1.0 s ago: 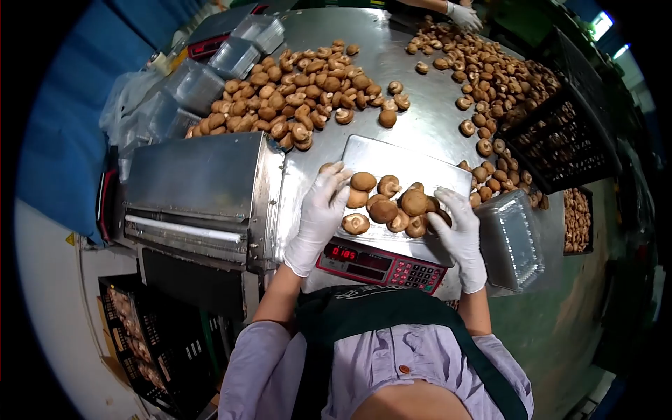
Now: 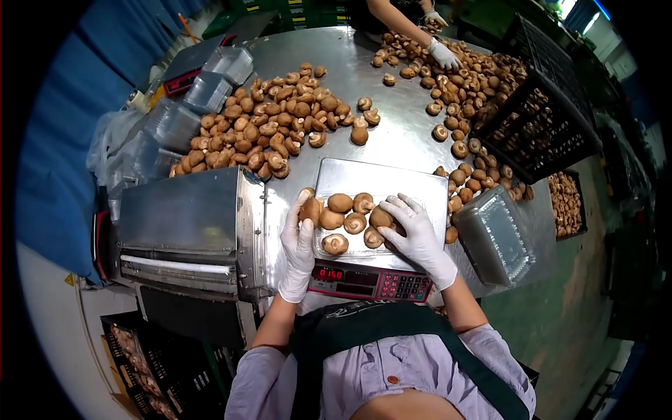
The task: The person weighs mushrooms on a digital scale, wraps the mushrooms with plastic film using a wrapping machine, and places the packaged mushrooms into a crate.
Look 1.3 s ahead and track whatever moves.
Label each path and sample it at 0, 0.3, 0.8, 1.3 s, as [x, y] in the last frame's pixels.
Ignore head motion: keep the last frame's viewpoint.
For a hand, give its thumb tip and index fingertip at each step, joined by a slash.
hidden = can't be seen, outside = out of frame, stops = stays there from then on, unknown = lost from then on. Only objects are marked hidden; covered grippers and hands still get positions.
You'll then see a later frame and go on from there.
round brown shiitake mushroom: [311, 211] [300, 210] [357, 236] [357, 240]
left hand: [309, 219]/[305, 195] [303, 218]/[292, 195] [364, 234]/[367, 218] [377, 214]/[383, 205]
right hand: [385, 230]/[387, 204] [386, 234]/[390, 201] [410, 217]/[420, 192] [418, 213]/[423, 193]

